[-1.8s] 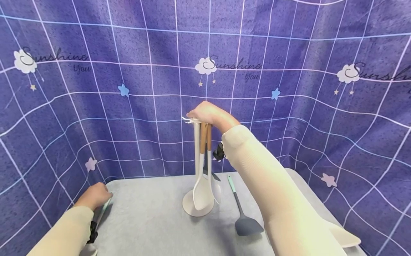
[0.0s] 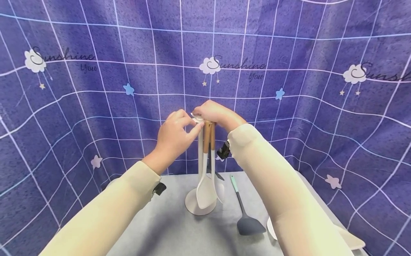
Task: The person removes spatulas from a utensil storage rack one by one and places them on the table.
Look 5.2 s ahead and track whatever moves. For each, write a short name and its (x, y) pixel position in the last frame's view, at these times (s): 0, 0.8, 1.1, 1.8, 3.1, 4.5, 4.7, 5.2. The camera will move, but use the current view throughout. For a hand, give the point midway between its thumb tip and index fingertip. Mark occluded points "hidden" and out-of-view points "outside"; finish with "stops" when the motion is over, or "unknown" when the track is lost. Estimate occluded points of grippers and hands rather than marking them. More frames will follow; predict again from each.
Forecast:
white spatula with wooden handle: (205, 171) (205, 171) (205, 171) (205, 171) (205, 171) (198, 171) stops
left hand: (195, 126) (192, 127) (192, 126) (189, 123) (188, 125) (198, 158) stops
right hand: (191, 117) (195, 116) (197, 117) (200, 118) (189, 117) stops

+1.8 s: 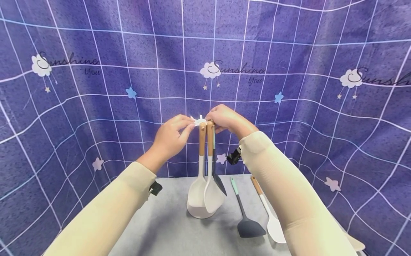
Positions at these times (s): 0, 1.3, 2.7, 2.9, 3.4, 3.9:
left hand: (190, 126) (189, 127) (199, 160) stops
right hand: (201, 120) (190, 120) stops

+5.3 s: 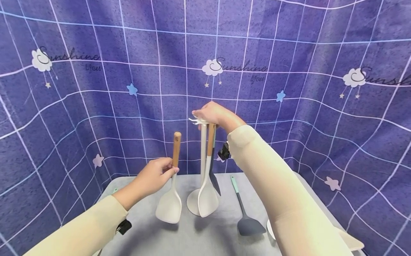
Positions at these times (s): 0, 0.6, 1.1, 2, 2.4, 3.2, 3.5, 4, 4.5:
white spatula with wooden handle: (173, 181) (161, 185) (141, 194) (131, 213) (131, 219) (131, 222) (132, 223) (131, 224) (134, 231)
left hand: (172, 171) (160, 165) (142, 172) (131, 194) (131, 201) (130, 208) (129, 210) (127, 210) (137, 190)

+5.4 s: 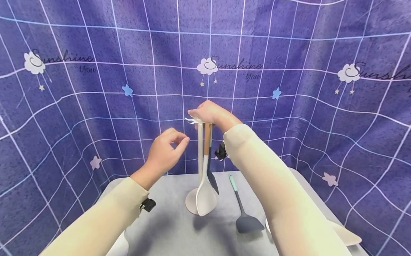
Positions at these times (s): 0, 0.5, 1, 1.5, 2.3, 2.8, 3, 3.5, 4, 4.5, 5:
left hand: (182, 139) (191, 126) (189, 123) (190, 122) (188, 120) (185, 121) stops
right hand: (187, 117) (187, 116) (188, 117) (189, 116) (193, 118) (195, 118) (195, 119) (197, 120) (196, 120) (187, 113) (184, 118)

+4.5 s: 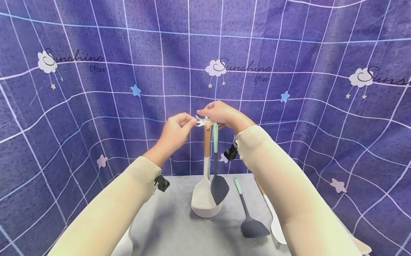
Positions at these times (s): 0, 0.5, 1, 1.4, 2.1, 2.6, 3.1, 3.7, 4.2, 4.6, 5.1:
white spatula with wooden handle: (206, 172) (206, 172) (206, 172) (206, 172) (206, 172) (207, 173) (206, 172) (205, 172) (202, 175) (193, 178) (174, 183)
left hand: (192, 122) (192, 122) (193, 136) (201, 152) (206, 157) (206, 158) (205, 157) (205, 157) (202, 162) (192, 167) (171, 170)

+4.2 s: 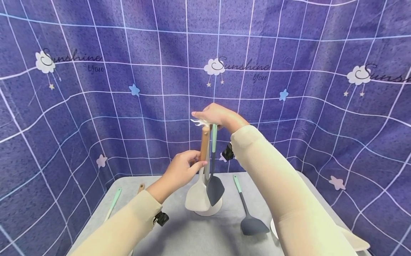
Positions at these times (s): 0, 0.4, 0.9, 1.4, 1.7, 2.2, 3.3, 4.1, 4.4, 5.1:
white spatula with wooden handle: (201, 174) (192, 176) (173, 182) (160, 191) (158, 195) (155, 210) (153, 222) (151, 226) stops
left hand: (202, 161) (192, 166) (171, 169) (158, 170) (157, 174) (158, 184) (156, 195) (153, 202) (151, 201) (153, 189)

